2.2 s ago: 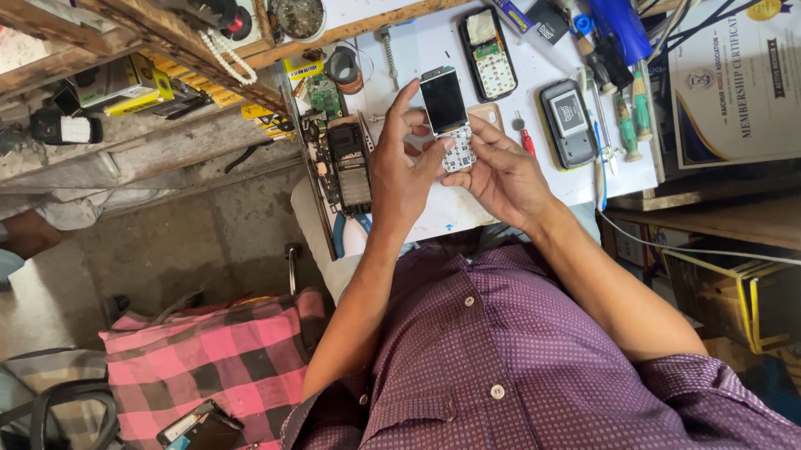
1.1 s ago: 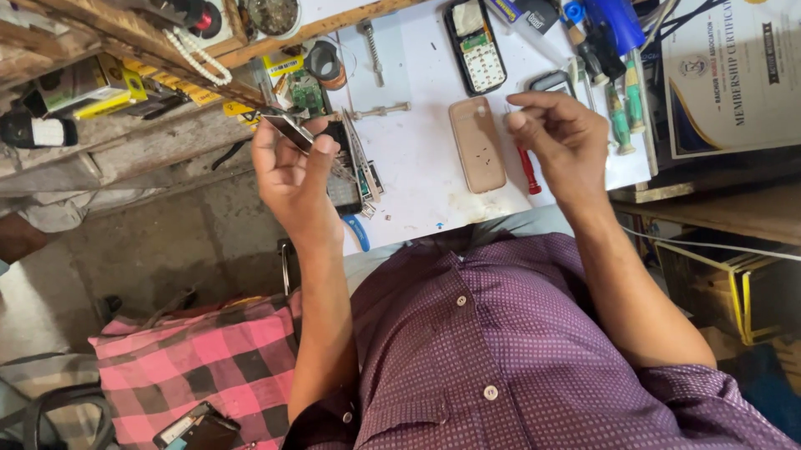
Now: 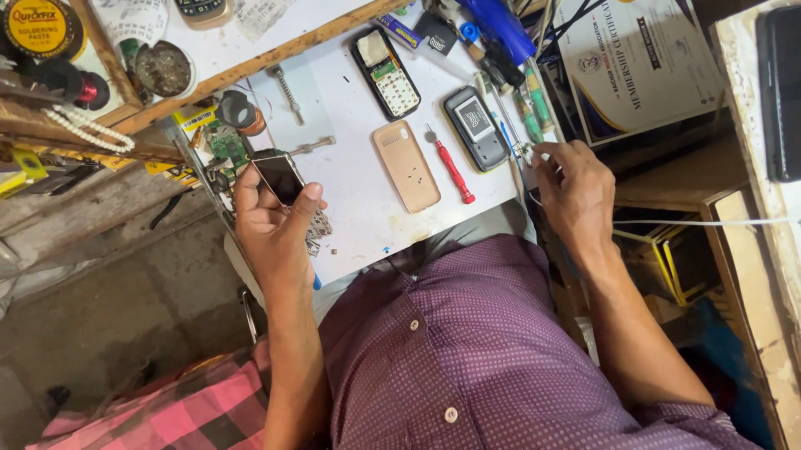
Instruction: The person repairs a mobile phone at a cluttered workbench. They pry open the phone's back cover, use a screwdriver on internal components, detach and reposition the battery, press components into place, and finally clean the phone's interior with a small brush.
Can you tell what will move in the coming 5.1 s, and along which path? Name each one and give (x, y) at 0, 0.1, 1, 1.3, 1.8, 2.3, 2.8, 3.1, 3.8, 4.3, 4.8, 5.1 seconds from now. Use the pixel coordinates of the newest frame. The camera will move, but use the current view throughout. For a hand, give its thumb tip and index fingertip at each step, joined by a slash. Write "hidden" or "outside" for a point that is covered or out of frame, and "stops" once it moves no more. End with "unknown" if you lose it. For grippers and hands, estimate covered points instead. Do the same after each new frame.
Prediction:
phone circuit board with screen and keypad: (292, 195) (295, 196) (302, 195) (309, 194) (327, 193) (337, 193) (366, 175) (376, 176) (368, 190) (374, 187) (356, 181) (368, 170)
long thin metal pry tool: (507, 121) (507, 121) (507, 121) (507, 121) (507, 121) (542, 125) (527, 119) (487, 115) (464, 129) (482, 139) (491, 124) (478, 146)
left hand: (317, 187)/(276, 158) (321, 187)/(279, 157) (328, 188)/(287, 156) (334, 187)/(296, 155) (351, 189)/(312, 156) (362, 190)/(323, 156) (391, 173)/(366, 142) (403, 174)/(372, 140) (394, 188)/(363, 156) (399, 182)/(370, 153) (371, 171)/(337, 143) (381, 174)/(354, 136)
right hand: (536, 162)/(539, 149) (534, 162)/(534, 143) (528, 157)/(537, 159) (523, 136)/(529, 132) (524, 126)/(531, 118) (550, 129)/(551, 122) (505, 155)/(499, 137) (458, 134)/(461, 125) (484, 106)/(471, 100) (428, 169)/(421, 162) (435, 144)/(432, 140) (423, 146)/(405, 141)

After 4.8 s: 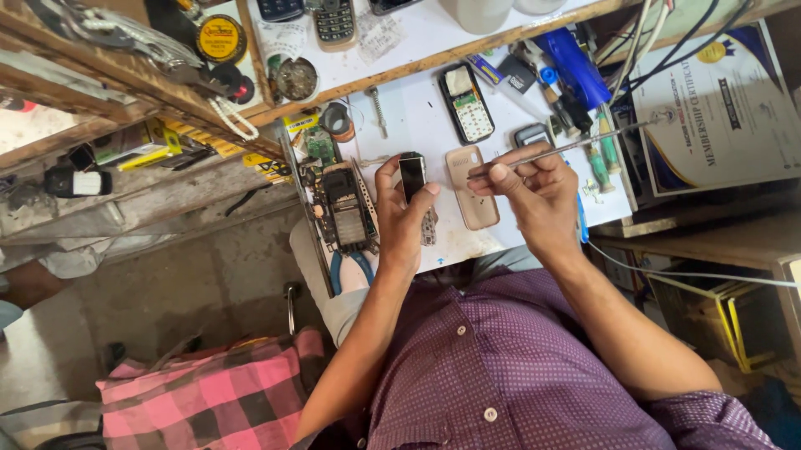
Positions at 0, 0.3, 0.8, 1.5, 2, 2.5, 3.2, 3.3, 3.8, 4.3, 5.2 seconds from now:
phone circuit board with screen and keypad: (418, 195) (432, 186) (437, 189) (436, 190) (436, 191) (437, 191) (439, 189) (440, 187) (446, 197) stops
long thin metal pry tool: (559, 150) (545, 167) (536, 203) (521, 214) (535, 169) (538, 168) (535, 179) (514, 187) (535, 157) (536, 169) (529, 157)
left hand: (434, 187)/(407, 159) (443, 191)/(423, 154) (450, 191)/(421, 164) (450, 192)/(421, 168) (451, 195)/(419, 165) (452, 197)/(422, 164) (452, 197)/(405, 155) (454, 196)/(408, 158) (457, 205)/(434, 178) (457, 206)/(430, 184) (458, 205)/(431, 189)
right hand: (498, 169)/(496, 165) (488, 168)/(471, 162) (473, 189)/(465, 178) (461, 192)/(461, 180) (473, 174)/(458, 172) (473, 176)/(461, 173) (474, 180)/(461, 177) (473, 185)/(462, 177) (477, 171)/(462, 174) (475, 178)/(458, 180) (464, 178)/(452, 180)

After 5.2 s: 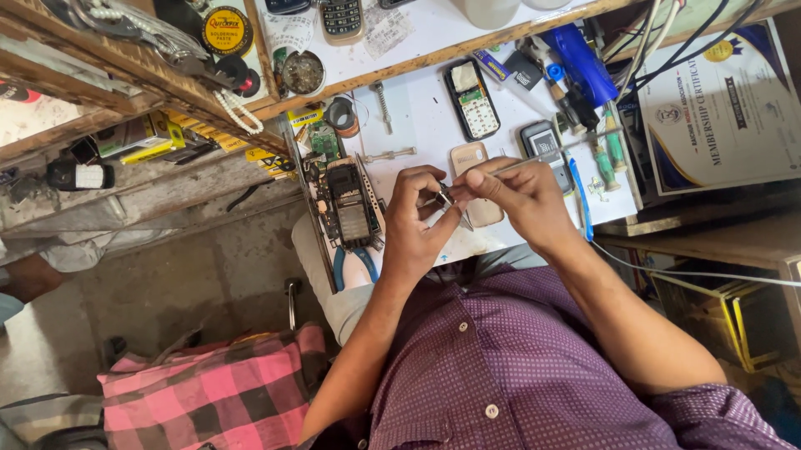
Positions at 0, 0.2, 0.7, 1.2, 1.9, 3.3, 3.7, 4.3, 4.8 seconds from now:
phone circuit board with screen and keypad: (451, 202) (443, 196) (452, 203) (441, 197) (435, 190) (425, 162) (419, 162) (425, 172) (430, 175)
long thin metal pry tool: (536, 159) (503, 223) (523, 144) (515, 199) (500, 223) (503, 199) (485, 215) (484, 170) (491, 167)
left hand: (463, 205)/(436, 188) (458, 204)/(432, 186) (465, 207)/(439, 188) (446, 199)/(415, 182) (445, 196)/(417, 180) (436, 166)/(406, 152) (433, 171)/(400, 149) (440, 175)/(404, 161) (446, 181)/(416, 167)
right hand: (470, 178)/(457, 180) (462, 205)/(457, 193) (474, 170)/(462, 176) (475, 197)/(466, 187) (449, 207)/(450, 193) (442, 180)/(440, 166) (437, 187)/(435, 173) (453, 173)/(442, 166) (466, 171)/(453, 166)

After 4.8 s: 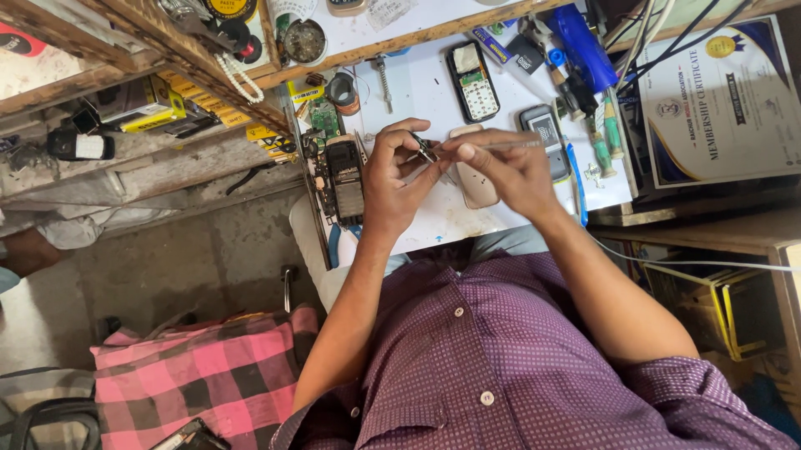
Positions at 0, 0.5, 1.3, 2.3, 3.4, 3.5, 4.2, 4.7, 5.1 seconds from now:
phone circuit board with screen and keypad: (429, 154) (430, 155) (445, 157) (417, 155) (430, 165) (429, 164) (419, 169) stops
long thin metal pry tool: (492, 146) (516, 183) (502, 138) (503, 211) (493, 166) (508, 180) (480, 182) (497, 183) (495, 188)
left hand: (445, 161)/(415, 144) (443, 161)/(419, 149) (456, 176)/(449, 161) (433, 165)/(403, 148) (442, 167)/(418, 145) (439, 166)/(415, 147) (430, 169)/(411, 154) (433, 173)/(411, 157) (433, 184)/(405, 150)
right hand: (466, 149)/(453, 145) (455, 167)/(447, 155) (463, 158)/(468, 157) (436, 185)/(437, 166) (449, 162)/(443, 154) (448, 168)/(442, 157) (443, 179)/(438, 168) stops

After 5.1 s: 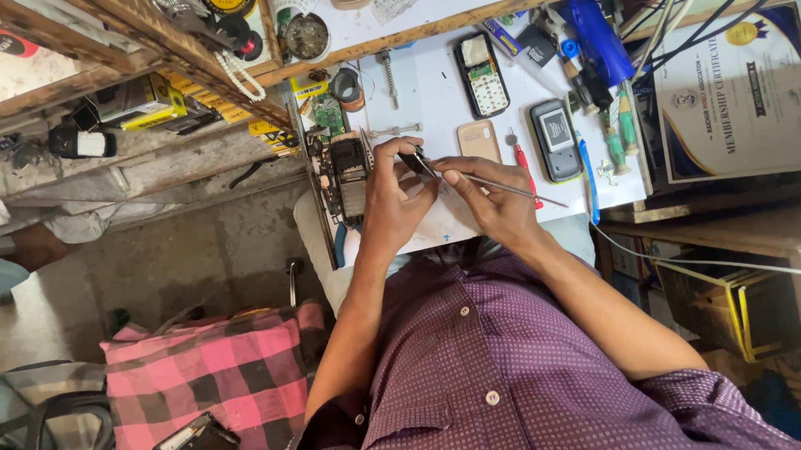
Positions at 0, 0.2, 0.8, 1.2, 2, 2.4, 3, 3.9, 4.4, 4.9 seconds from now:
long thin metal pry tool: (502, 186) (500, 184) (507, 207) (504, 204) (465, 150) (457, 135) (473, 133) (520, 192) (513, 190) (526, 190)
left hand: (439, 182)/(410, 148) (436, 183)/(408, 149) (442, 183)/(414, 147) (441, 183)/(411, 144) (443, 180)/(418, 136) (444, 181)/(422, 144) (450, 186)/(430, 133) (448, 184)/(417, 143) (448, 188)/(427, 143) (464, 184)/(428, 128)
right hand: (450, 176)/(442, 166) (450, 175)/(441, 168) (451, 184)/(445, 173) (452, 183)/(447, 174) (450, 166)/(452, 149) (443, 160)/(448, 161) (456, 154)/(457, 155) (475, 182)/(477, 175) (465, 176)/(469, 165) (471, 174)/(471, 168)

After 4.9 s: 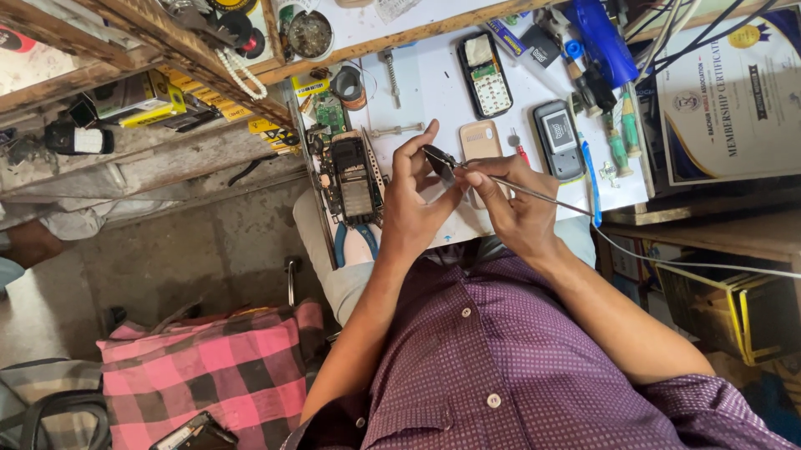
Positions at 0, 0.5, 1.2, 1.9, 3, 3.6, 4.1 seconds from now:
phone circuit board with screen and keypad: (438, 170) (438, 171) (441, 174) (444, 172) (448, 180) (453, 182) (457, 184)
long thin metal pry tool: (528, 191) (532, 187) (546, 168) (535, 184) (548, 180) (544, 173) (555, 128)
left hand: (466, 185)/(430, 127) (461, 178)/(435, 135) (462, 186)/(440, 136) (468, 184)/(440, 139) (469, 191)/(448, 148) (470, 192)/(452, 155) (473, 195)/(455, 157)
right hand: (473, 175)/(474, 168) (475, 173)/(479, 168) (491, 160)/(491, 164) (479, 171)/(481, 169) (493, 168)/(497, 165) (490, 169)/(499, 166) (498, 143)/(498, 149)

